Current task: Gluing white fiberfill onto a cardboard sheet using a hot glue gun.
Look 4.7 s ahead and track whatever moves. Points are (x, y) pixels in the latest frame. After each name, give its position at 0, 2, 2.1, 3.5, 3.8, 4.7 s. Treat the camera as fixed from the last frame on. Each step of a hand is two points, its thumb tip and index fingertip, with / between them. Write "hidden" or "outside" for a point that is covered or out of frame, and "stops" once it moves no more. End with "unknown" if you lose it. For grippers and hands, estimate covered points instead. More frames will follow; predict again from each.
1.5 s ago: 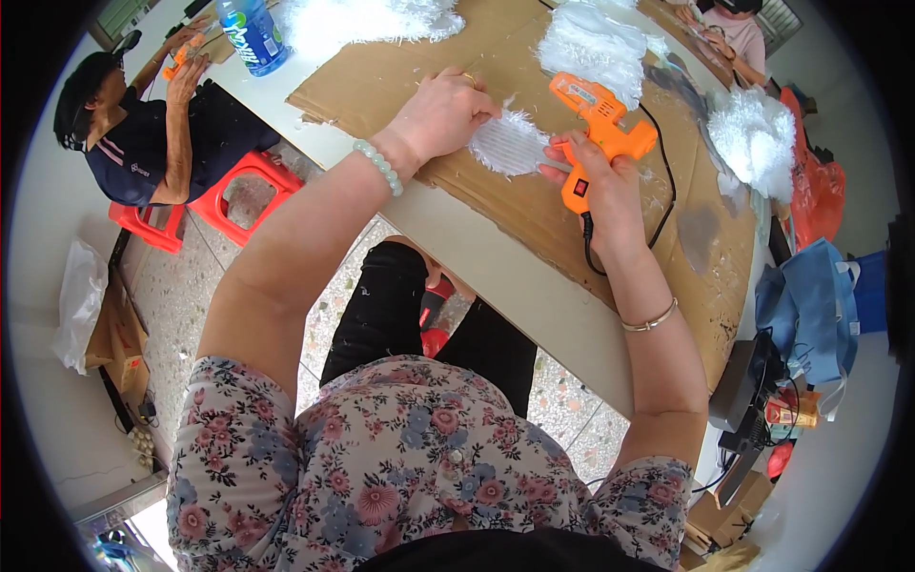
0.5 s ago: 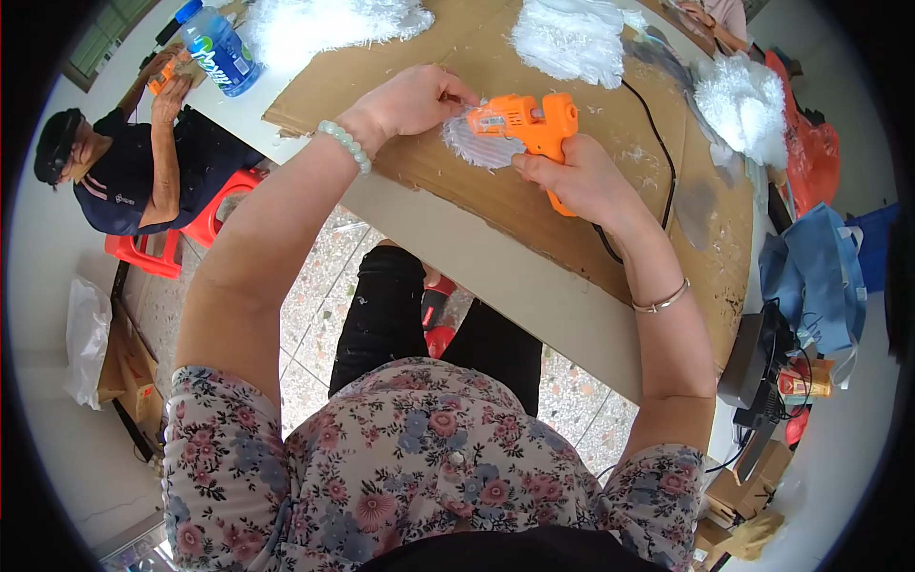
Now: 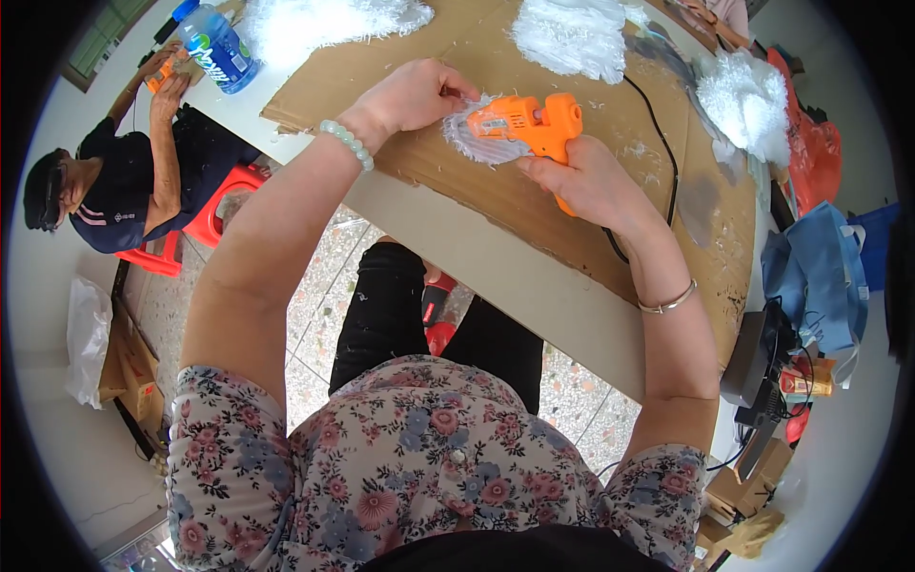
orange hot glue gun: (538, 130) (630, 94) (638, 95) (671, 157) (657, 172) (642, 166)
left hand: (458, 103)/(471, 96) (498, 175)/(508, 152) (501, 183)/(510, 157) stops
right hand: (523, 166)/(552, 182) (608, 112)/(590, 104) (615, 111)/(597, 101) (647, 191)/(640, 176) (642, 203)/(646, 199) (630, 188)/(639, 200)

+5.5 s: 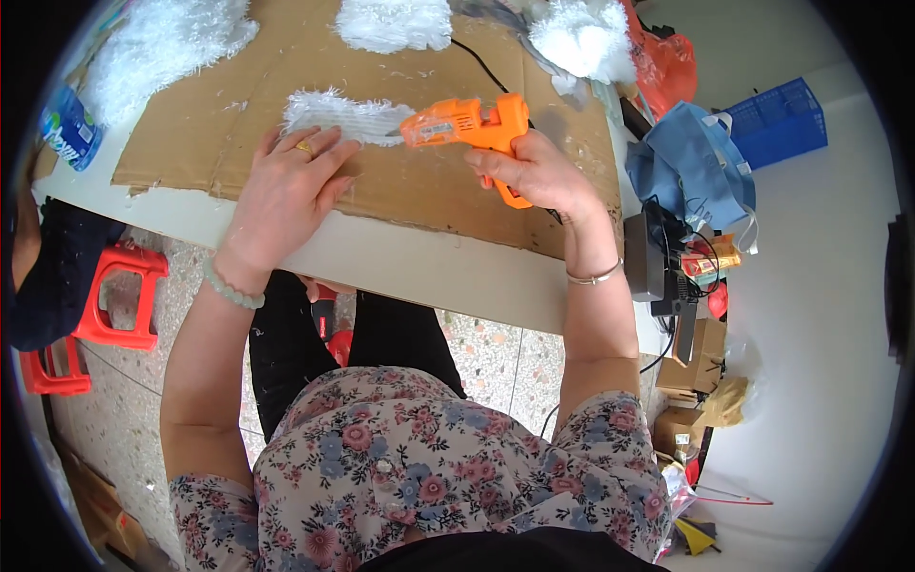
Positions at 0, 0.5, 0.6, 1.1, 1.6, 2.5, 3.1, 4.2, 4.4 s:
orange hot glue gun: (479, 130) (486, 82) (468, 79) (416, 75) (344, 138) (375, 122) (357, 119) (368, 109) (387, 112)
long translucent glue stick: hidden hidden hidden hidden hidden (596, 141) (585, 121) (542, 176) (546, 204)
left hand: (342, 179)/(348, 148) (341, 166)/(337, 135) (357, 167)/(351, 132) (441, 167)/(440, 147) (374, 212)/(369, 188) (389, 209)/(389, 190) (373, 198)/(373, 183) (390, 197)/(385, 180) (397, 203)/(390, 181)
right hand: (475, 155)/(480, 163) (473, 100)/(448, 97) (452, 105)/(430, 99) (485, 137)/(455, 92) (607, 114)/(613, 118) (571, 194)/(579, 194) (586, 142)/(593, 140) (561, 198)/(563, 180) (567, 215)/(571, 197)

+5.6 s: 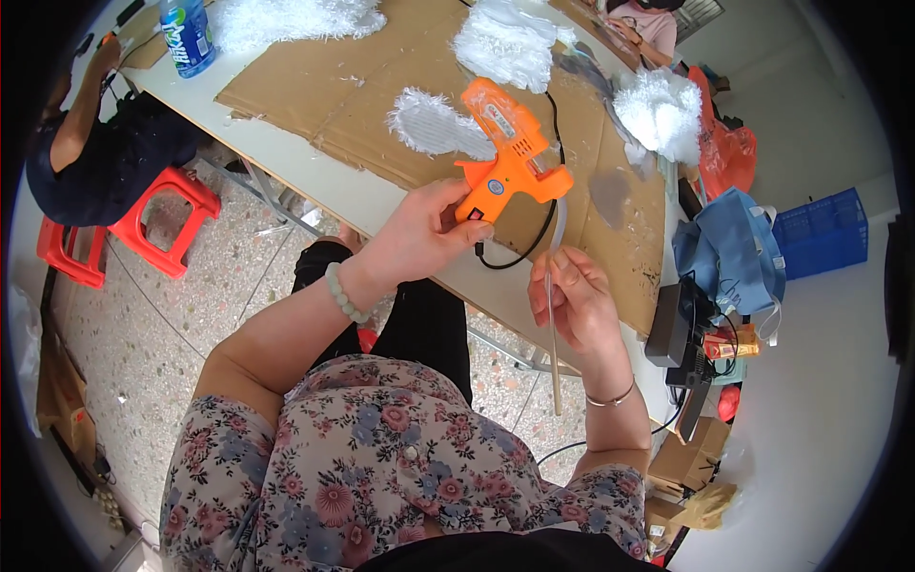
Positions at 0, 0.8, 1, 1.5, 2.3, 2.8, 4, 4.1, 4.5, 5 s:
orange hot glue gun: (512, 153) (610, 147) (609, 150) (568, 162) (560, 163) (556, 169) (527, 152) (551, 144) (569, 131) (549, 100)
long translucent glue stick: (550, 293) (683, 268) (701, 246) (703, 234) (697, 230) (698, 230) (684, 203) (695, 212) (674, 229) (663, 211)
left hand: (485, 228)/(486, 205) (528, 243)/(530, 218) (455, 189)/(459, 160) (438, 185)/(444, 154) (437, 184)/(442, 158) (436, 183)/(440, 157) (427, 161)/(438, 140) (422, 158)/(433, 139) (425, 159)/(433, 142) (438, 157)/(440, 148)
right hand: (566, 249)/(542, 278) (608, 167)/(572, 152) (604, 170)/(577, 161) (561, 176)/(547, 178) (554, 177)/(544, 191) (549, 190)/(544, 200) (523, 173)/(521, 189) (543, 164)/(535, 179) (572, 138)/(545, 141) (548, 105)/(528, 105)

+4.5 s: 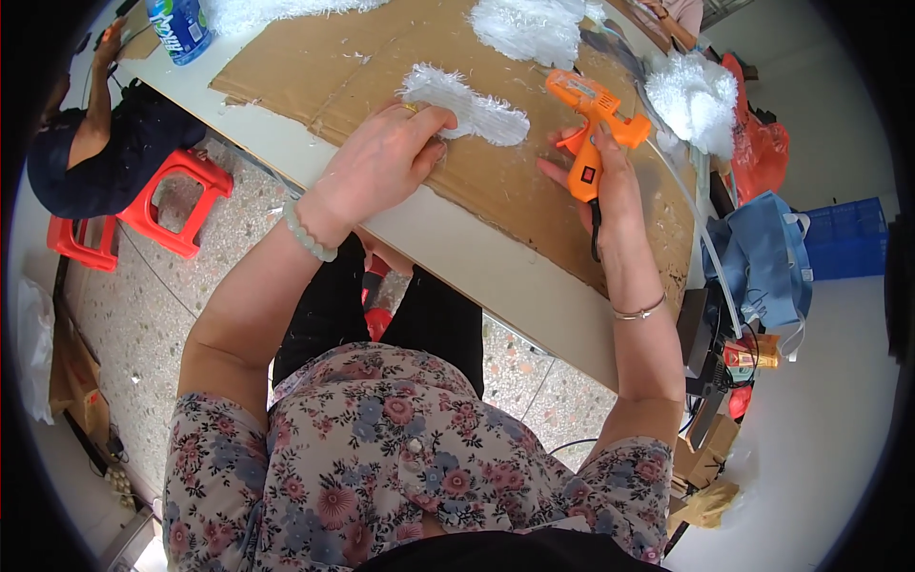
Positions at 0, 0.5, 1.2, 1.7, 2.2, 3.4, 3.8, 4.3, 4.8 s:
orange hot glue gun: (599, 117) (578, 81) (584, 86) (566, 80) (589, 66) (529, 50) (507, 59) (510, 73) (511, 72)
white fringed wing-shaped fabric piece: (466, 107) (466, 107) (455, 101) (442, 103) (451, 99) (442, 100) (439, 102) (452, 103) (452, 103)
long translucent glue stick: (708, 236) (698, 214) (686, 206) (677, 198) (682, 193) (664, 146) (659, 140) (650, 155) (654, 162)
left hand: (437, 144)/(446, 125) (452, 142)/(454, 132) (501, 127)/(498, 127) (469, 113)/(472, 102) (478, 118)/(499, 113) (448, 126)/(475, 122) (445, 130)/(472, 122) (428, 102)/(438, 90) (445, 164)/(446, 141)
right hand: (602, 125)/(572, 127) (576, 87)/(554, 85) (580, 90)/(559, 85) (567, 81)/(546, 79) (589, 69)/(562, 62) (531, 52)/(510, 55) (510, 64)/(494, 70) (504, 83)/(490, 86) (518, 79)/(491, 78)

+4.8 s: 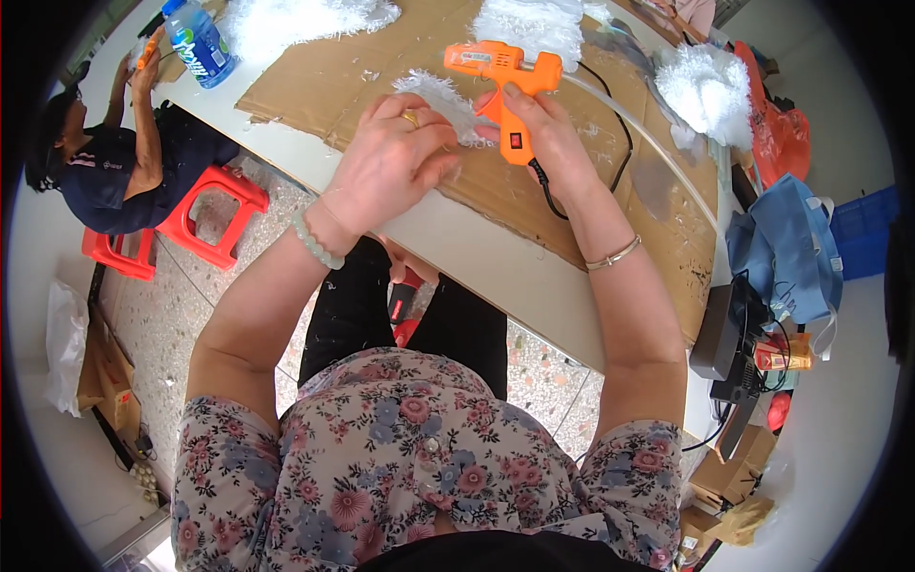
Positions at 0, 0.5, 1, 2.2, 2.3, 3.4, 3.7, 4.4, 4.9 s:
orange hot glue gun: (509, 76) (515, 75) (523, 69) (535, 58) (545, 54) (533, 119) (522, 120) (496, 111) (483, 95)
white fringed wing-shaped fabric piece: (448, 107) (452, 108) (470, 115) (435, 107) stops
long translucent glue stick: (659, 150) (661, 153) (663, 169) (671, 160) (677, 159) (709, 141) (697, 133) (669, 115) (656, 108)
left hand: (453, 168)/(452, 146) (456, 137)/(454, 134) (453, 119)/(453, 115) (423, 139)/(423, 127) (423, 138)/(423, 124) (421, 139)/(423, 111) (419, 139)/(423, 100) (376, 107)/(386, 80) (384, 107)/(392, 86)
right hand: (515, 81)/(493, 84) (512, 83)/(493, 91) (519, 82)/(498, 85) (531, 71)/(510, 74) (541, 68)/(518, 68) (532, 145)/(539, 162) (523, 147)/(535, 162) (495, 137)/(515, 156) (477, 120)/(502, 141)

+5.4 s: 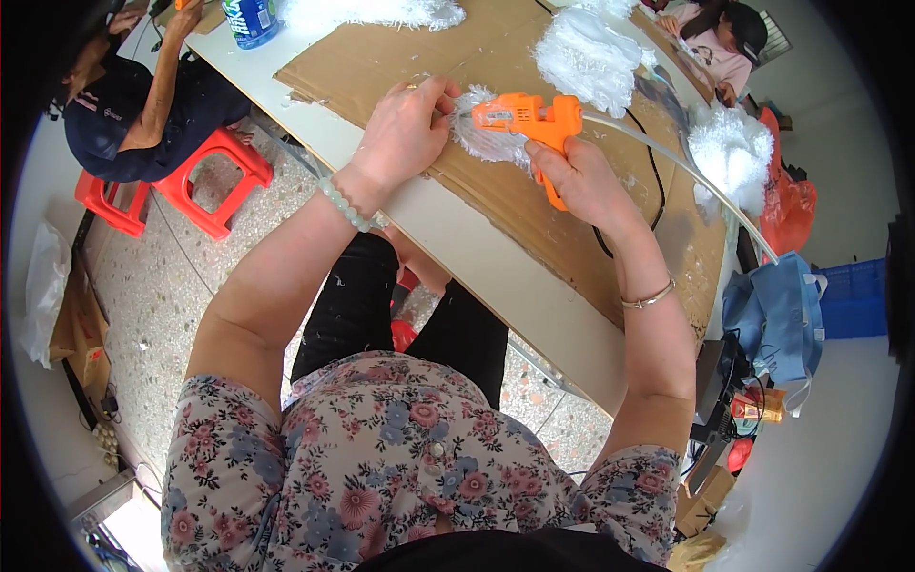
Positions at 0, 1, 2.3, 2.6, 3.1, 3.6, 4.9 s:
orange hot glue gun: (539, 124) (579, 139) (577, 128) stops
white fringed wing-shaped fabric piece: (489, 132) (489, 132) (513, 128) (516, 127) (512, 125) (519, 123) (519, 123)
long translucent glue stick: (698, 173) (724, 195) (683, 225) (679, 226) (685, 225) (684, 226) (675, 229)
left hand: (437, 114)/(451, 96) (435, 113)/(449, 96) (480, 122)/(479, 122) (490, 127)/(487, 128) (461, 135)/(466, 124) (481, 107)/(472, 96) (479, 107)/(479, 70)
right hand: (531, 146)/(541, 174) (571, 164)/(568, 181) (572, 135)/(548, 139) (568, 135)/(547, 138) (576, 136)/(555, 139) (573, 137)/(552, 140) (565, 139)/(545, 142)

